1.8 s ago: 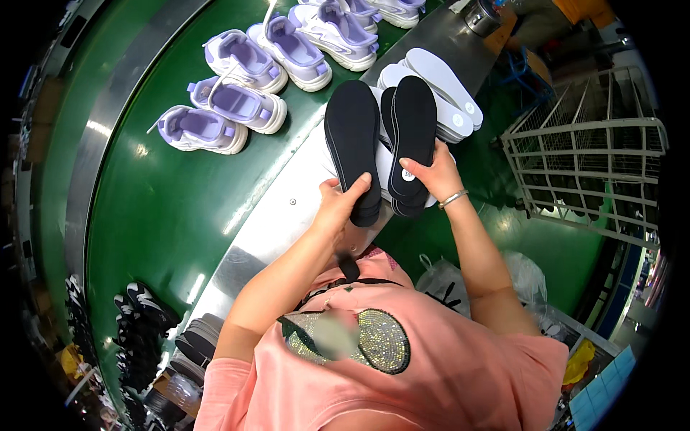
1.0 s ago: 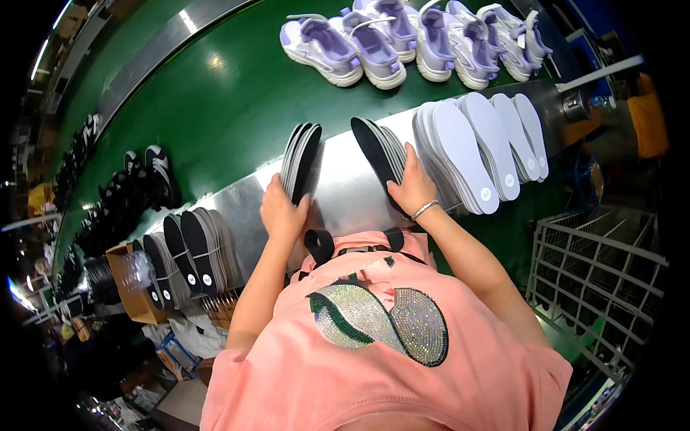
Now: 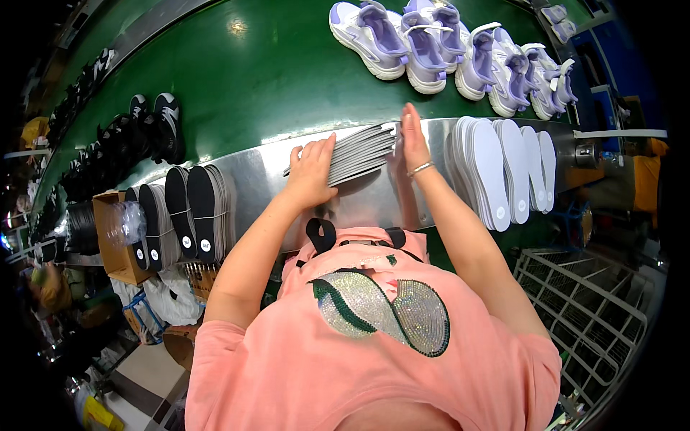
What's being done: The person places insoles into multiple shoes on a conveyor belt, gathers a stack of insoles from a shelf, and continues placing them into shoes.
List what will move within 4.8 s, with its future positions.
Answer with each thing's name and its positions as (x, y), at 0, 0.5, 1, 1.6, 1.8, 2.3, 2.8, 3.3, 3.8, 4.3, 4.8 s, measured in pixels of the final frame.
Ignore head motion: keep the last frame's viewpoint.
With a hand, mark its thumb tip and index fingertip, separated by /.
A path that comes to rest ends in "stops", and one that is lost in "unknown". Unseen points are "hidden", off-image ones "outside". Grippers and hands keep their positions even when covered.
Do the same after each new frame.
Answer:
stack of black and grey insoles: (345, 151) (325, 148) (300, 165) (292, 172) (274, 182) (281, 199) (365, 271) (379, 290) (359, 317) (191, 352) (196, 366)
stack of black and grey insoles: (351, 164) (338, 160) (310, 176) (299, 185) (288, 194) (287, 206) (352, 265) (383, 290) (373, 318) (191, 352) (196, 366)
rubber band: hidden hidden hidden hidden hidden (371, 258) (377, 277) (384, 303) (359, 310) (187, 352) (193, 365)
left hand: (334, 188)/(332, 136) (341, 174)/(314, 136) (301, 198)/(278, 157) (288, 210)/(265, 171) (283, 207)/(253, 172) (278, 222)/(277, 185) (323, 286)/(360, 259) (381, 296)/(379, 257) (329, 322)/(336, 317) (200, 359)/(198, 349) (203, 359)/(209, 361)
right hand: (397, 127)/(396, 113) (405, 163)/(402, 157) (365, 245)/(361, 244) (359, 242)/(360, 240) (357, 249)/(357, 246) (376, 247)/(370, 250) (384, 247)/(381, 226) (402, 337)/(403, 336) (389, 304)/(372, 286) (267, 310)/(265, 303) (336, 310)/(337, 299)

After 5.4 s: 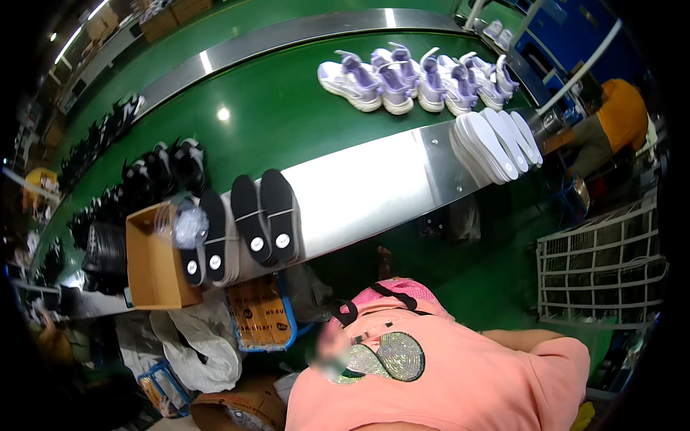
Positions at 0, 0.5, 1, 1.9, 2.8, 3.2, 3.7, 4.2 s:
left hand: (298, 338)/(298, 341) (344, 289)/(342, 292) (354, 185)/(348, 189) (360, 93)/(343, 102) (454, 219)/(459, 208) (542, 312)/(536, 312) (528, 374)/(528, 372) (547, 382)/(534, 375)
right hand: (457, 356)/(448, 356) (488, 306)/(477, 311) (489, 236)/(476, 236) (515, 153)/(520, 144) (438, 352)/(431, 353) (515, 398)/(512, 394) (528, 394)/(521, 394) (532, 401)/(526, 398)

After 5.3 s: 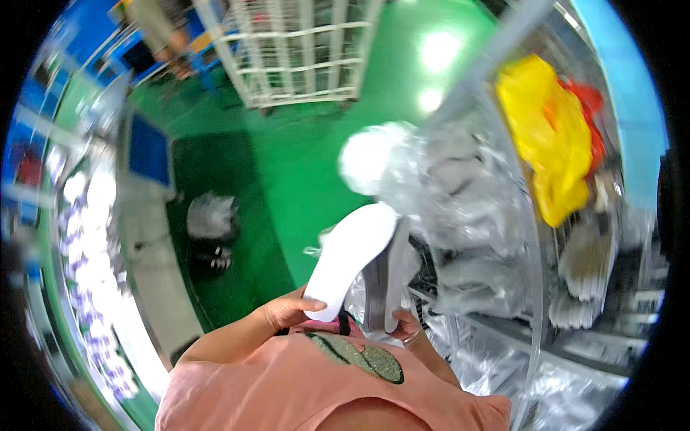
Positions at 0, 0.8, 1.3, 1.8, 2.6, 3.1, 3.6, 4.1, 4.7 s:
stack of white insoles: (350, 256) (128, 367) (117, 359) stops
stack of white insoles: (388, 275) (115, 328) (101, 322) stops
clear plastic bottle: hidden outside outside outside outside outside (124, 375) stops
white and purple sneaker: hidden (127, 381) (127, 381) (127, 381) (127, 381) (127, 381) (127, 381) (138, 388) (139, 391)
white insole: hidden hidden hidden hidden hidden (119, 342) (106, 386) (129, 387) hidden
left hand: (323, 306)/(336, 282) (153, 348)/(156, 342) (122, 371)/(119, 374) (127, 390)/(124, 393) outside (155, 429)/(157, 430) (127, 393)/(125, 399) (125, 392)/(127, 394) (135, 394)/(129, 399)
right hand: (393, 313)/(380, 302) (127, 317)/(129, 313) (133, 337)/(126, 323) (139, 328)/(126, 320) (134, 319)/(123, 312) (131, 328)/(121, 316) (108, 372)/(106, 371) (132, 383)/(132, 383) (138, 385)/(139, 384)

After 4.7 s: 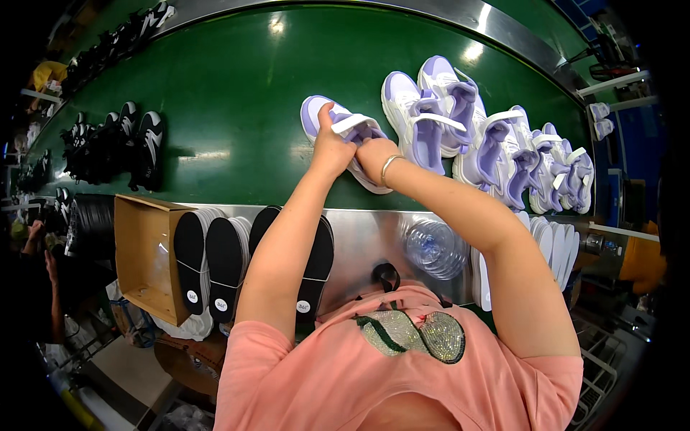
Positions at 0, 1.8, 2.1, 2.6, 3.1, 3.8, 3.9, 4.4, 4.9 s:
white and purple sneaker: (347, 143) (305, 133) stops
white and purple sneaker: (414, 124) (414, 124) (394, 134) (400, 154) (392, 156) (390, 159) (389, 159) (390, 158) (349, 127)
white insole: hidden (522, 243) (527, 237) (440, 175) (409, 164) (407, 167) (407, 167) (406, 170) (387, 159)
left hand: (351, 143)/(333, 103) (408, 127)/(395, 78) (397, 113)/(384, 89) (409, 139)/(397, 123) (395, 138)/(379, 126) (394, 140)/(379, 128) (394, 140)/(379, 128) (395, 141)/(382, 130) (407, 97)/(409, 76)
right hand: (368, 163)/(366, 161) (513, 264)/(525, 252) (521, 260)/(533, 252) (431, 174)/(440, 170) (426, 187)/(430, 172) (414, 180)/(409, 176) (412, 181)/(407, 175) (428, 207)/(422, 196) (516, 235)/(523, 228)

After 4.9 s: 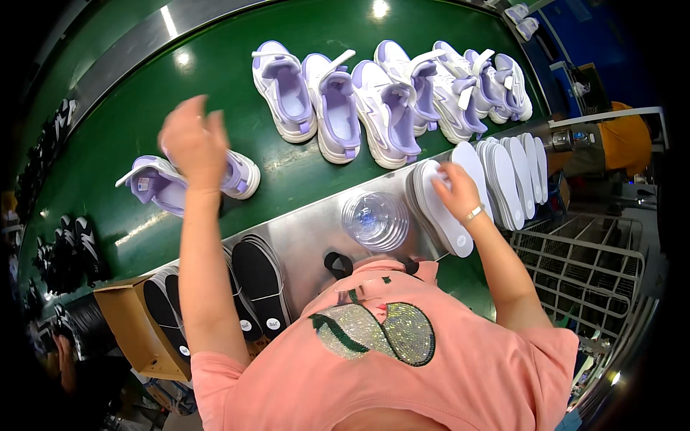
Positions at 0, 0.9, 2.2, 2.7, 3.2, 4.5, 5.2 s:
white and purple sneaker: (285, 92) (282, 144) (283, 148) (280, 146) (239, 130) stops
white and purple sneaker: (332, 108) (332, 108) (332, 108) (332, 108) (332, 108) (321, 138) (317, 139)
white insole: (253, 172) (213, 169) stops
white insole: (445, 207) (311, 147) hidden hidden (251, 137) stops
white insole: hidden hidden hidden hidden (481, 171) (346, 148) hidden
left hand: (217, 115)/(205, 97) (272, 106)/(265, 108) (286, 146)/(259, 122) (279, 143)/(261, 116) (316, 90)/(296, 50) (305, 110)/(296, 117) (306, 111)/(298, 115)
right hand: (433, 183)/(439, 171) (343, 160)/(340, 158) (299, 168)/(300, 165) (324, 191)/(312, 172) (482, 189)/(490, 172) (378, 172)/(373, 160) (336, 160)/(330, 153)

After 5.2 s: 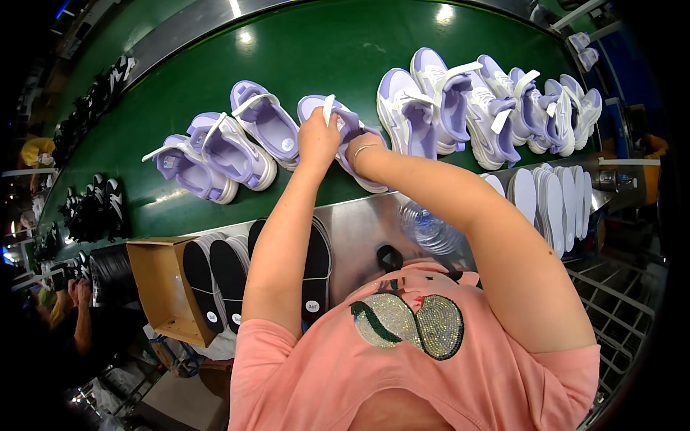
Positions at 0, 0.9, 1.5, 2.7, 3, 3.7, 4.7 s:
white and purple sneaker: (345, 142) (327, 116) (314, 111) stops
white and purple sneaker: (408, 116) (408, 116) (393, 121) (391, 133) (392, 133) (390, 135) (371, 97)
white insole: hidden (502, 227) (499, 179) (414, 141) (410, 141) (400, 141) (373, 109)
left hand: (335, 114)/(328, 116) (322, 82)/(318, 63) (393, 99)/(387, 87) (391, 100)/(381, 106) (392, 108)/(380, 102) (386, 108)/(375, 101) (471, 155)/(462, 149)
right hand: (361, 165)/(357, 158) (477, 195)/(482, 176) (502, 206)/(508, 201) (439, 166)/(437, 160) (408, 154)/(406, 153) (420, 172)/(415, 167) (540, 216)/(551, 209)

